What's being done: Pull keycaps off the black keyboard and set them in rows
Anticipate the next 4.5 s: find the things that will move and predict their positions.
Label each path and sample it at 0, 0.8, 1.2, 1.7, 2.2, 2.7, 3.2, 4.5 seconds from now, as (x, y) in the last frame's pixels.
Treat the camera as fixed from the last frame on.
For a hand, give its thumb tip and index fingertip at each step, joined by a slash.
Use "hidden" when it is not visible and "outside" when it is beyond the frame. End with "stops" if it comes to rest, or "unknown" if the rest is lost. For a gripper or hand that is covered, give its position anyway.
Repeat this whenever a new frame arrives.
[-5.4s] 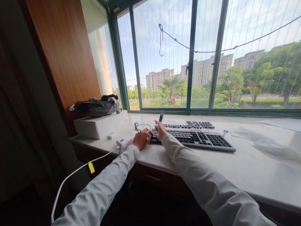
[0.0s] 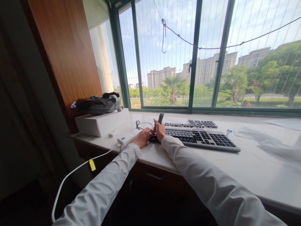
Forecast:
dark pen-shaped keycap puller tool: (160, 119) (156, 122) (158, 122) (172, 115) (166, 116) (158, 125) (157, 126) (162, 119)
right hand: (154, 119)/(157, 126) (151, 123)/(154, 129) (151, 122)/(155, 128) (165, 115)/(168, 120) (160, 117)/(159, 123) (157, 133)/(160, 131) (155, 135)/(158, 133) (159, 127)/(162, 126)

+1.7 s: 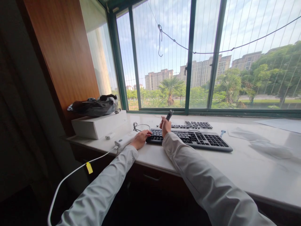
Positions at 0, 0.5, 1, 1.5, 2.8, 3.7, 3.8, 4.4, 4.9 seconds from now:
dark pen-shaped keycap puller tool: (168, 117) (163, 118) (155, 126) (154, 128) (159, 120) stops
right hand: (162, 116)/(165, 122) (157, 119)/(156, 125) (154, 135)/(157, 132) (152, 136)/(155, 135) (156, 128)/(159, 128) stops

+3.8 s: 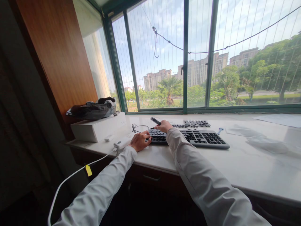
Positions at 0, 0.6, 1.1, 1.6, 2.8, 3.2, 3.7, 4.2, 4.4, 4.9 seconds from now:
dark pen-shaped keycap puller tool: (157, 122) (156, 122) (156, 122) (154, 124) (183, 123) (187, 127) (181, 128) stops
black keycap: (147, 139) hidden hidden (144, 134) (147, 133) (148, 133) (150, 119) (158, 123) stops
left hand: (151, 138)/(152, 140) (148, 135)/(149, 136) (148, 135)/(148, 138) (148, 133)/(148, 130) (148, 134)/(149, 131) (149, 135)/(149, 133) (151, 121)/(151, 120) (159, 124)/(159, 123) stops
right hand: (153, 129)/(157, 129) (153, 129)/(157, 129) (153, 129)/(157, 129) (150, 131)/(153, 132) (185, 124)/(186, 125) (191, 128)/(191, 129) (187, 130)/(186, 130) (190, 130)/(189, 130) stops

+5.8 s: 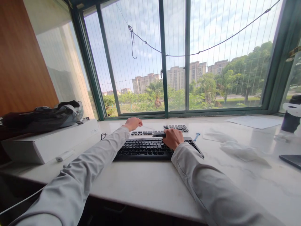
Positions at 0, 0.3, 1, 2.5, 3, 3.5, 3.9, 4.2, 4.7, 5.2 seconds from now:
dark pen-shaped keycap puller tool: (160, 135) (164, 131) (175, 123) (167, 127) (166, 128) (165, 127) (164, 127) stops
left hand: (141, 125)/(142, 126) (152, 135)/(151, 136) (155, 144)/(156, 144) (160, 147)/(158, 145) (159, 146)/(158, 144) (157, 148)/(156, 146) (159, 148)/(157, 147) (160, 150)/(158, 147) (157, 145)/(158, 146) (158, 147)/(158, 145)
right hand: (166, 136)/(166, 137) (168, 133)/(168, 134) (167, 122)/(168, 129) (158, 125)/(163, 134) (158, 127)/(163, 133) (157, 127)/(160, 134) stops

